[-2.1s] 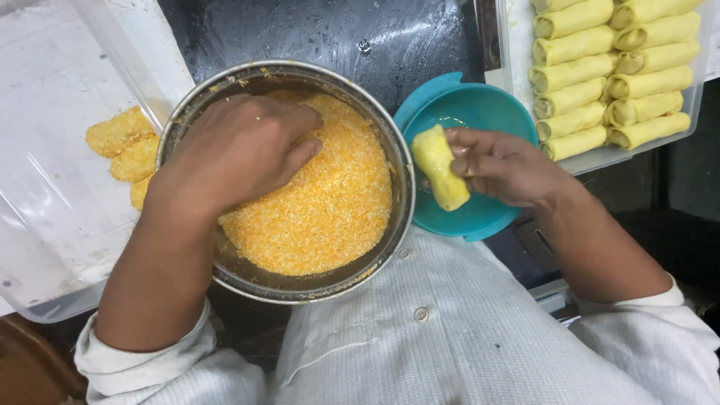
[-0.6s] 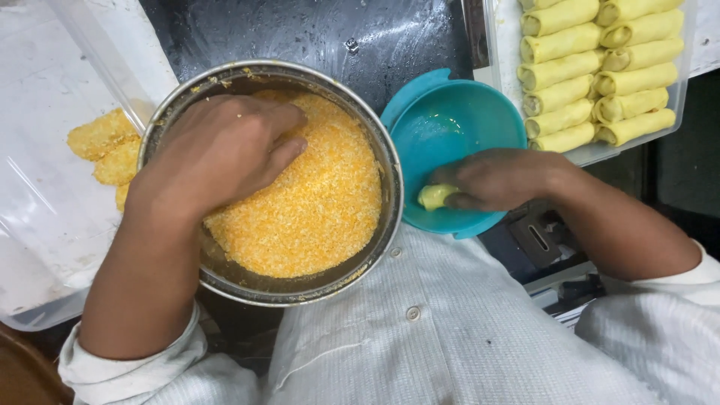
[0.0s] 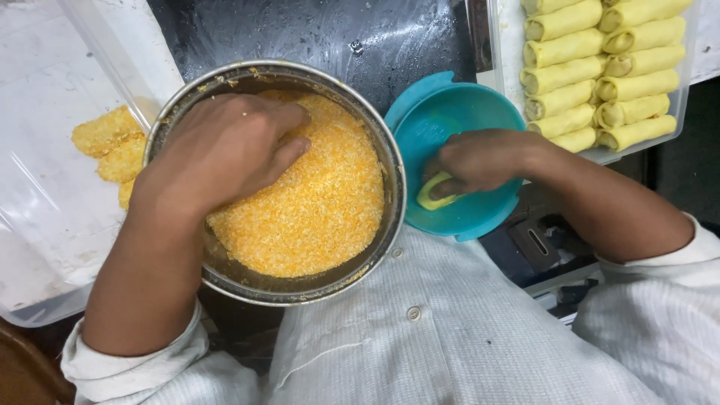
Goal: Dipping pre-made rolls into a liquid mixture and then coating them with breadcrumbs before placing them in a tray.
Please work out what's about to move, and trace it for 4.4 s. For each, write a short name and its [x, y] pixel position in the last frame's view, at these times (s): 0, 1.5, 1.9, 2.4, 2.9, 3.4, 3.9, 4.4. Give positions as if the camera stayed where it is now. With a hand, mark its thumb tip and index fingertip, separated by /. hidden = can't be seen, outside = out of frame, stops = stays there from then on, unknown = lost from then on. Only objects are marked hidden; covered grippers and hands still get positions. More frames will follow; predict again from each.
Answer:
yellow filled roll: [438, 191] [419, 135] [465, 184] [424, 166] [477, 151] [317, 190] stops
left hand: [299, 143]/[273, 148] [298, 141]/[276, 146] [297, 140]/[281, 140] [297, 139]/[278, 142] [294, 137]/[303, 117] [306, 114]/[302, 116] [359, 185]/[356, 181] [270, 220]/[248, 156]
right hand: [432, 196]/[432, 189] [421, 155]/[425, 154] [485, 189]/[461, 191] [424, 180]/[422, 172] [505, 149]/[484, 134] [344, 279]/[337, 282] [453, 184]/[433, 199] [450, 162]/[427, 153]

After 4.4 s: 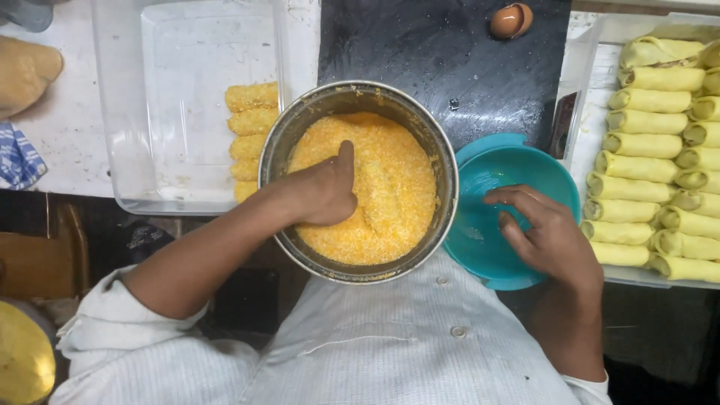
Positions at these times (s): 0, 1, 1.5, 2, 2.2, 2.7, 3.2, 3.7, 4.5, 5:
yellow filled roll: [380, 195] [386, 191] [380, 151] [374, 159] [380, 153] [353, 135] [211, 81] [269, 73] hidden hidden
left hand: [347, 198]/[349, 148] [411, 217]/[404, 185] [391, 192]/[403, 148] [387, 173]/[388, 147] [400, 178]/[386, 139] [351, 168]/[353, 152] [201, 97]/[198, 92] [262, 78]/[267, 56] unknown
right hand: [504, 217]/[487, 203] [560, 217]/[547, 211] [695, 246]/[704, 233] [707, 216]/outside [718, 212]/outside [675, 222]/[682, 211] [637, 224]/[650, 209] [623, 236]/[636, 221] [588, 253]/[638, 251] [593, 258]/[630, 242]

